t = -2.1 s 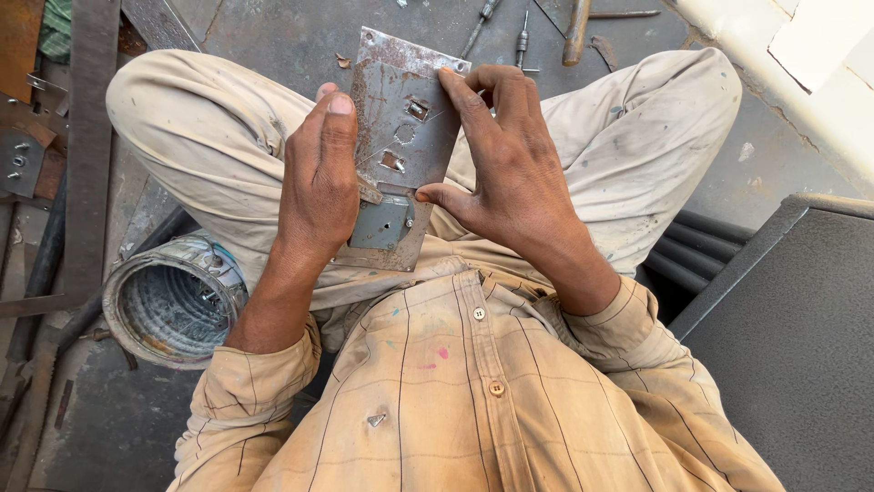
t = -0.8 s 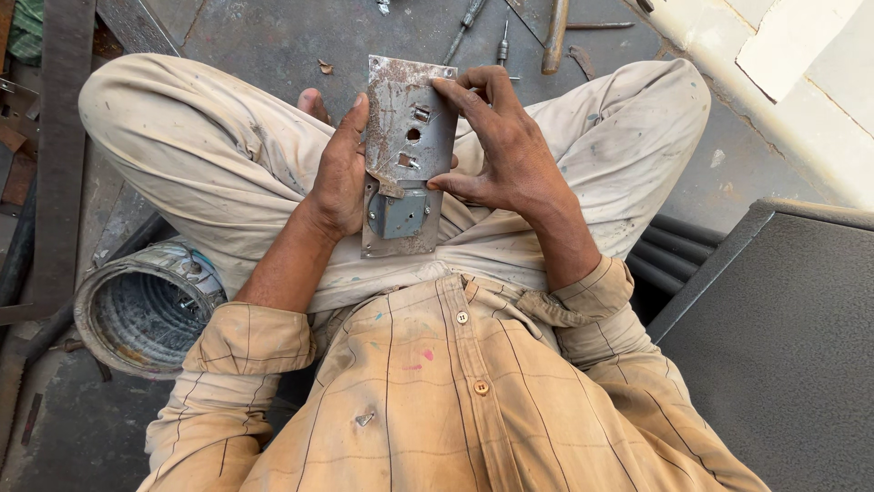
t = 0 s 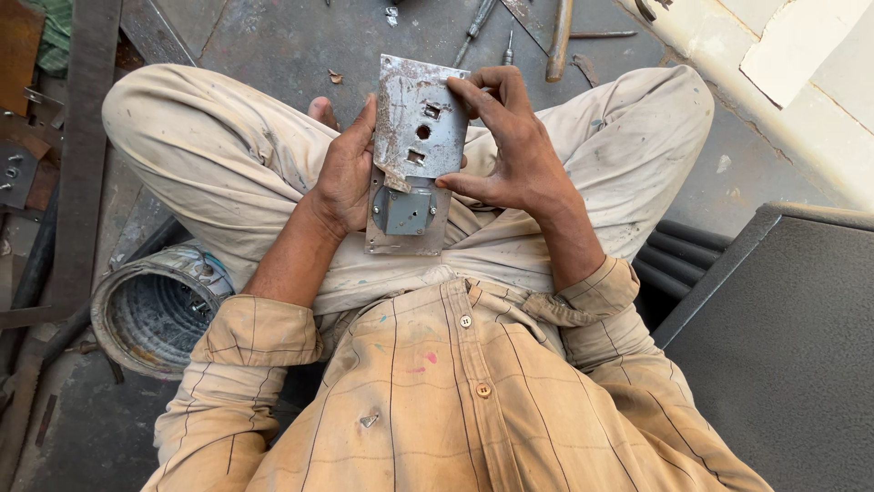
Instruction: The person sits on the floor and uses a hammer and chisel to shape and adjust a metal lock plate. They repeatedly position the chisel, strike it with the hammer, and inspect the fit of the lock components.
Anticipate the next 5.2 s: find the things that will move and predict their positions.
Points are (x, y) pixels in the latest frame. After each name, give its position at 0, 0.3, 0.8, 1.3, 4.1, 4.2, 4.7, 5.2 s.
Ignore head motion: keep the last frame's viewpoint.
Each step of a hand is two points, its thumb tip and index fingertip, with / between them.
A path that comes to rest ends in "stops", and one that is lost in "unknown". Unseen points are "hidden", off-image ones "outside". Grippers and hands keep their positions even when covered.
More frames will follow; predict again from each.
small metal cover plate with cutouts: (422, 126) (431, 124) (430, 123) (499, 36) outside stops
rectangular lock base plate with bolt housing: (408, 191) (401, 189) (405, 185) outside (209, 2) stops
wooden-handled hammer: (560, 38) (560, 38) (560, 38) (560, 38) outside outside outside outside
left hand: (369, 96)/(426, 97) (367, 97)/(422, 103) (367, 93)/(424, 105) outside outside outside outside outside
right hand: (439, 179)/(450, 79) (434, 180)/(453, 79) (443, 181)/(455, 82) (477, 97)/(514, 45) (531, 50)/(534, 88) (525, 60)/(529, 99) (735, 90)/(723, 53) (482, 79)/(496, 110)

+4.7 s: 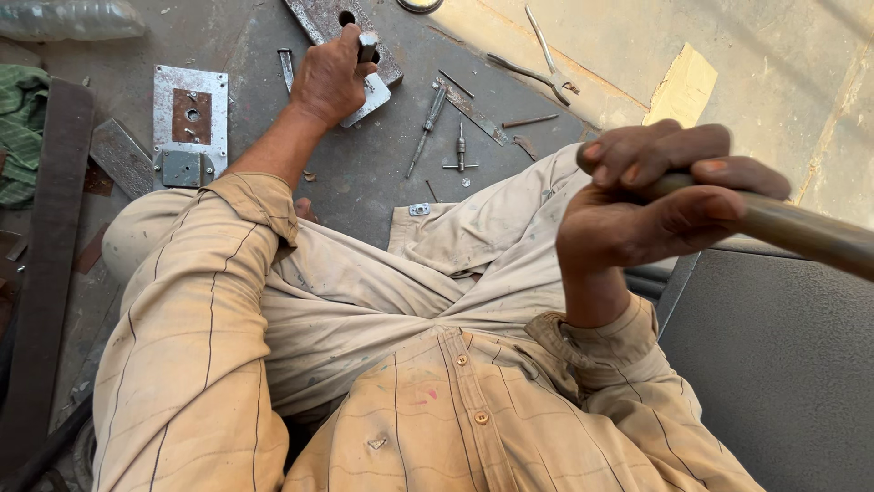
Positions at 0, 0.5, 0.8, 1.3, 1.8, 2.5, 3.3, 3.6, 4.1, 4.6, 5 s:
wooden-handled hammer: (765, 219) (456, 110) (474, 114) (474, 114) (478, 110) (400, 94) (475, 93) (454, 90) (460, 117) (472, 115) (475, 110)
flat steel chisel: (367, 48) (337, 44) (337, 44) (339, 44) (337, 43) (348, 51) (338, 44) (346, 49) (335, 36) (334, 45) (338, 42)
left hand: (372, 64)/(356, 46) (357, 54)/(340, 36) (354, 55)/(342, 37) (355, 54)/(343, 46) (355, 54)/(343, 49) (361, 59)/(347, 41) (357, 53)/(343, 44) (361, 58)/(348, 35) (358, 39)/(336, 19) (358, 46)/(333, 29) (360, 48)/(336, 33)
right hand: (660, 191)/(645, 164) (451, 169)/(463, 190) (465, 171)/(475, 196) (469, 171)/(475, 193) (472, 169)/(477, 190) (423, 148)/(447, 156) (475, 166)/(481, 187) (440, 155)/(460, 159) (466, 180)/(482, 203) (472, 179)/(482, 205) (475, 175)/(486, 204)

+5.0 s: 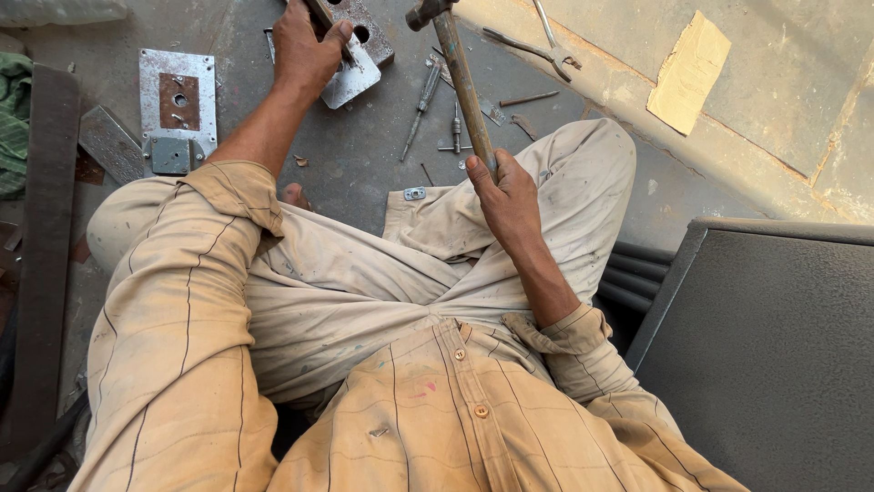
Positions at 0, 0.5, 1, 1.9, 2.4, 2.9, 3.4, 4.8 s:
small metal cover plate with cutouts: (351, 75) (351, 75) (351, 75) (351, 75) (351, 75) (348, 51) (458, 45) (385, 248)
rectangular lock base plate with bolt housing: (178, 111) (178, 111) (178, 111) (178, 111) (178, 111) (184, 88) (241, 31) (391, 286)
wooden-handled hammer: (462, 85) (592, 78) (448, 82) (400, 77) (486, 36) (498, 54) (498, 54) hidden
flat steel chisel: (326, 19) (345, 20) (323, 24) (309, 26) (250, 76) (250, 76) hidden hidden
left hand: (350, 24)/(324, 9) (371, 36)/(340, 14) (338, 13)/(330, 22) (329, 47)/(293, 40) (230, 36)/(206, 45) (175, 78)/(143, 79) outside (367, 227)/(375, 213)
right hand: (469, 156)/(482, 186) (459, 130)/(475, 126) (458, 156)/(471, 180) (427, 135)/(444, 125) (498, 67)/(510, 77) (340, 53)/(341, 71) (446, 58)/(452, 33) (407, 244)/(410, 187)

